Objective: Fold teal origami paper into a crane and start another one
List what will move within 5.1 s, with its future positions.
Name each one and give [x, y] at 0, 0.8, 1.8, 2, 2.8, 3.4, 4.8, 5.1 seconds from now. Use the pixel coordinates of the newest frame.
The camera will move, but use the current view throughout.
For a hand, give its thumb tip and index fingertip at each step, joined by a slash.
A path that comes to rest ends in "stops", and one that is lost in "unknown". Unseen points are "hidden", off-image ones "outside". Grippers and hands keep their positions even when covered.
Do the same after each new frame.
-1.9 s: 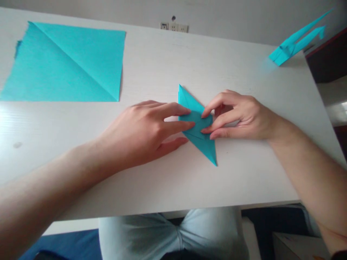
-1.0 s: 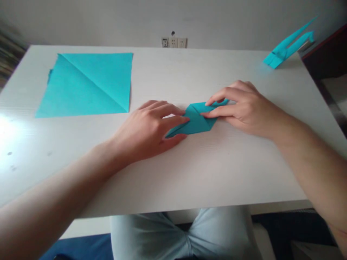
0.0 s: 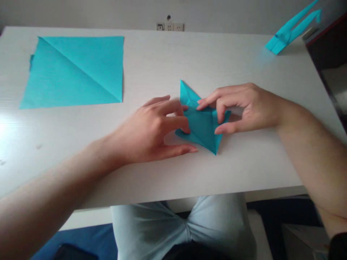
partly folded teal origami paper: [201, 121] [197, 118] [196, 118] [195, 116] [194, 112] [193, 112] [188, 109] [187, 110]
left hand: [192, 143]/[186, 137] [190, 137]/[186, 140] [186, 132]/[185, 132] [189, 135]/[186, 129] [191, 136]/[186, 126] [193, 139]/[187, 125] [177, 117]/[180, 110] [171, 110]/[176, 109]
right hand: [214, 130]/[225, 126] [207, 128]/[208, 124] [205, 146]/[209, 142] [206, 141]/[211, 146] [210, 135]/[210, 145] [208, 133]/[208, 142] [209, 117]/[197, 121] [201, 125]/[194, 128]

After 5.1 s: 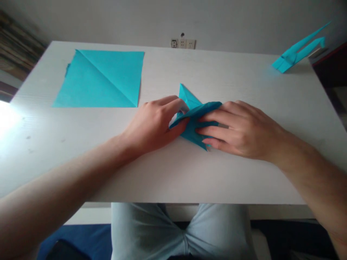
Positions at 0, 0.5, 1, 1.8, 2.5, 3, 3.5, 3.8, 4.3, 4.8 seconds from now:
partly folded teal origami paper: [194, 118] [202, 117] [215, 114] [213, 114] [212, 113] [206, 108] [203, 105] [204, 107] [201, 115] [199, 111]
left hand: [180, 117]/[184, 117] [193, 139]/[193, 115] [191, 154]/[203, 122] [192, 151]/[199, 123] [195, 151]/[198, 126] [192, 145]/[194, 124] [190, 133]/[191, 121] [191, 125]/[190, 111] [191, 140]/[178, 123] [188, 125]/[178, 114]
right hand: [207, 133]/[199, 135] [216, 127]/[210, 135] [218, 126]/[211, 127] [219, 127]/[210, 121] [218, 129]/[207, 117] [215, 129]/[208, 125] [209, 131]/[195, 125] [209, 133]/[196, 123] [206, 145]/[197, 138] [212, 134]/[202, 133]

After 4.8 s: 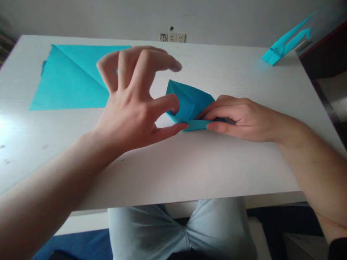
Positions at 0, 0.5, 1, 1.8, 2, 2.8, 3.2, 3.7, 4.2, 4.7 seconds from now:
partly folded teal origami paper: [192, 107] [195, 102] [195, 103] [196, 100] [196, 99] [190, 102] [188, 101] [190, 105] [192, 103] [189, 102]
left hand: [181, 122]/[170, 111] [179, 115]/[180, 85] [182, 104]/[190, 88] [195, 112]/[192, 110] [194, 112]/[190, 111] [179, 113]/[173, 64] [173, 112]/[162, 113] [176, 112]/[173, 111] [177, 113]/[173, 111] [175, 114]/[168, 111]
right hand: [206, 130]/[196, 130] [205, 128]/[189, 130] [200, 128]/[196, 133] [196, 132]/[201, 130] [195, 130]/[197, 123] [203, 130]/[188, 135] [204, 131]/[184, 133] [204, 133]/[183, 133] [202, 131]/[187, 134] [200, 131]/[188, 130]

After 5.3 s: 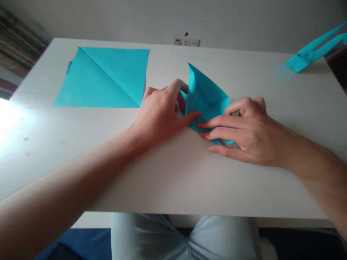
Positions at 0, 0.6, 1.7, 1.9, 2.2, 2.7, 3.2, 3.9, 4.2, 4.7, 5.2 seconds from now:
partly folded teal origami paper: [206, 105] [214, 104] [217, 106] [218, 106] [218, 106] [216, 107] [216, 108] [209, 106] [209, 102] [209, 112] [211, 120]
left hand: [188, 113]/[186, 99] [193, 116]/[196, 104] [187, 117]/[198, 124] [187, 119]/[197, 124] [188, 118]/[196, 126] [192, 121]/[196, 122] [200, 126]/[195, 123] [191, 109]/[197, 86] [189, 109]/[195, 97] [196, 123]/[195, 124] [195, 129]/[194, 134]
right hand: [207, 141]/[204, 138] [223, 131]/[206, 123] [218, 133]/[202, 132] [218, 131]/[202, 131] [216, 132]/[204, 131] [214, 131]/[205, 129] [211, 132]/[207, 131] [217, 129]/[205, 128] [220, 128]/[213, 130] [219, 121]/[209, 117] [222, 128]/[217, 127]

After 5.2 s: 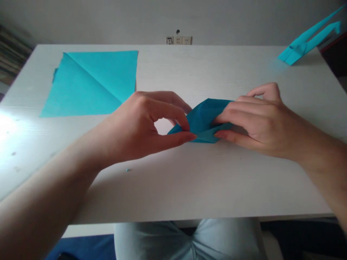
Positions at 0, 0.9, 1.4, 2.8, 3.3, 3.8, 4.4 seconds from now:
partly folded teal origami paper: [206, 121] [199, 124] [202, 119] [192, 120] [188, 116] [187, 108] [187, 105]
left hand: [189, 132]/[189, 137] [179, 147]/[176, 145] [174, 131]/[180, 119] [164, 133]/[167, 130] [159, 133]/[167, 140] [166, 142]/[167, 150] [167, 149]/[167, 151]
right hand: [218, 128]/[213, 127] [206, 134]/[204, 126] [205, 136]/[201, 125] [199, 134]/[202, 135] unknown

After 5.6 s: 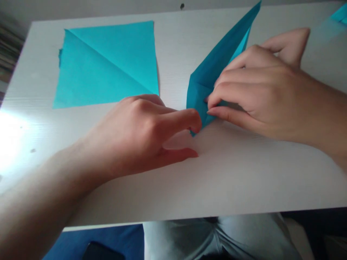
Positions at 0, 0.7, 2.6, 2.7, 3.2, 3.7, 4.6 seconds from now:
partly folded teal origami paper: [211, 78] [210, 72] [208, 74] [208, 75] [209, 76] [209, 74] [207, 69]
left hand: [192, 141]/[193, 136] [198, 140]/[198, 134] [193, 126]/[173, 134] [186, 121]/[172, 128] [179, 121]/[171, 119] [194, 117]/[179, 123] [198, 123]/[175, 125]
right hand: [210, 107]/[207, 113] [209, 101]/[208, 111] [205, 108]/[206, 115] [206, 106]/[207, 112] [205, 105]/[204, 114] [204, 106]/[204, 115] [199, 108]/[202, 114]

